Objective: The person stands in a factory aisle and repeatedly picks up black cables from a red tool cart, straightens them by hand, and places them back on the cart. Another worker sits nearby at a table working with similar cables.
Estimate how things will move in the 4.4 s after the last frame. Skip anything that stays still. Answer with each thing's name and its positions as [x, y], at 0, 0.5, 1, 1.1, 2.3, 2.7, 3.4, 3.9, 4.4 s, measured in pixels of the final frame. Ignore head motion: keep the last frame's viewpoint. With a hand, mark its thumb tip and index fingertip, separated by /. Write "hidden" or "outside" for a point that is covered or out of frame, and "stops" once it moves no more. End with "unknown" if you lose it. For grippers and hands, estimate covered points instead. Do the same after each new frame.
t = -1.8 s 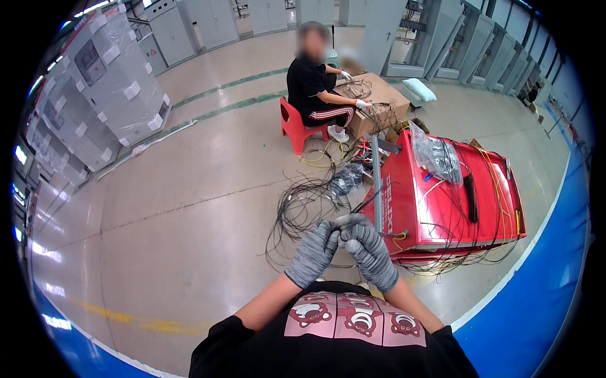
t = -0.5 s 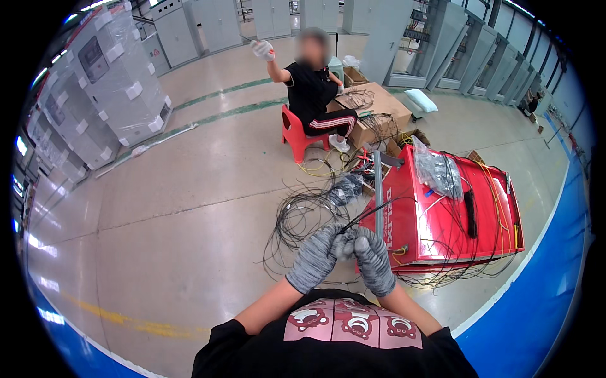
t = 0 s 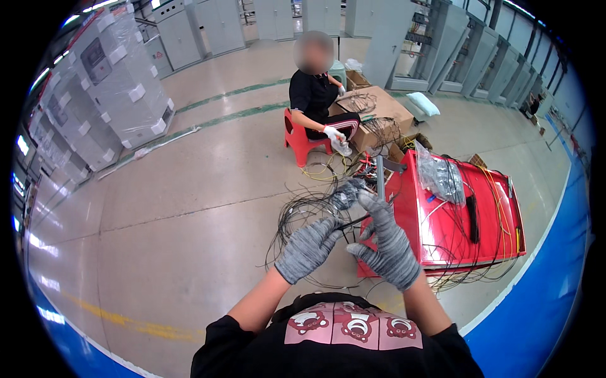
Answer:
bundle of black cables with white sleeves: [351, 224] [459, 227] [499, 213] [503, 211] [505, 204] [481, 257] [448, 188] [432, 172] [400, 202]
left hand: [338, 235]/[338, 221] [336, 210]/[344, 190] [441, 98]/[443, 92] [466, 91]/[468, 85] [487, 102]/[482, 93] [455, 127]/[454, 117] [376, 157]/[379, 154] [383, 143]/[399, 145] [407, 140]/[424, 148]
right hand: [356, 234]/[357, 219] [536, 253]/[534, 253] [510, 360]/[510, 358] [502, 362]/[501, 360] [484, 339]/[483, 338] [480, 333]/[479, 332] [452, 210]/[459, 205] [459, 184]/[454, 190] [418, 270]/[416, 265]

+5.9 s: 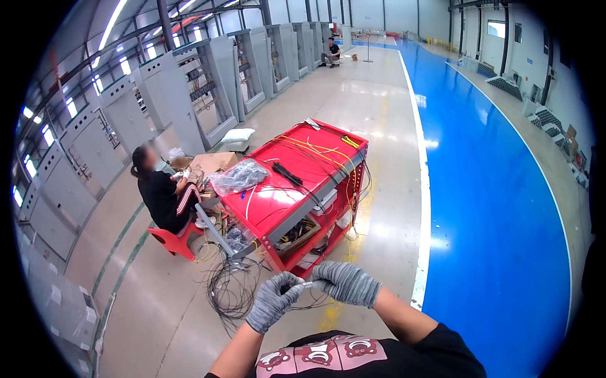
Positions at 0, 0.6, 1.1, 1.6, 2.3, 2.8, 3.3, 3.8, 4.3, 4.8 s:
bundle of black cables with white sleeves: [308, 285] [282, 334] [282, 350] [315, 361] [346, 350] [360, 337] [362, 348] [338, 346] [350, 327] [338, 331]
left hand: [301, 288]/[301, 286] [283, 336]/[284, 339] [276, 355]/[283, 354] [305, 363]/[306, 364] [343, 353]/[340, 345] [357, 351]/[353, 345] [348, 369]/[346, 368] outside/[301, 376] [333, 337]/[333, 338] [329, 340]/[322, 339]
right hand: [318, 285]/[316, 278] [292, 333]/[293, 328] [292, 350]/[294, 345] [327, 360]/[331, 356] [353, 354]/[354, 351] [367, 335]/[357, 333] [387, 320]/[378, 320] [383, 306]/[372, 306] [357, 330]/[351, 322] [354, 325]/[351, 325]

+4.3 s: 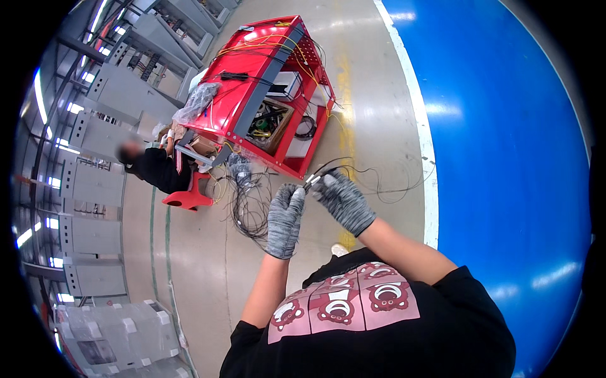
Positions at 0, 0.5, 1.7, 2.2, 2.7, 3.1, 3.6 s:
bundle of black cables with white sleeves: [318, 177] [312, 186] [357, 189] [322, 211] [319, 207] [300, 191] [319, 184]
left hand: [302, 192]/[304, 194] [302, 198]/[297, 200] [289, 232]/[289, 234] [317, 218]/[320, 221] [300, 243]/[300, 244] [273, 249]/[274, 249] [244, 259]/[245, 261]
right hand: [328, 178]/[320, 172] [330, 177]/[327, 177] [451, 155]/[439, 162] [327, 197]/[317, 203] [334, 165]/[332, 169] [332, 131]/[337, 134] [413, 102]/[409, 98]

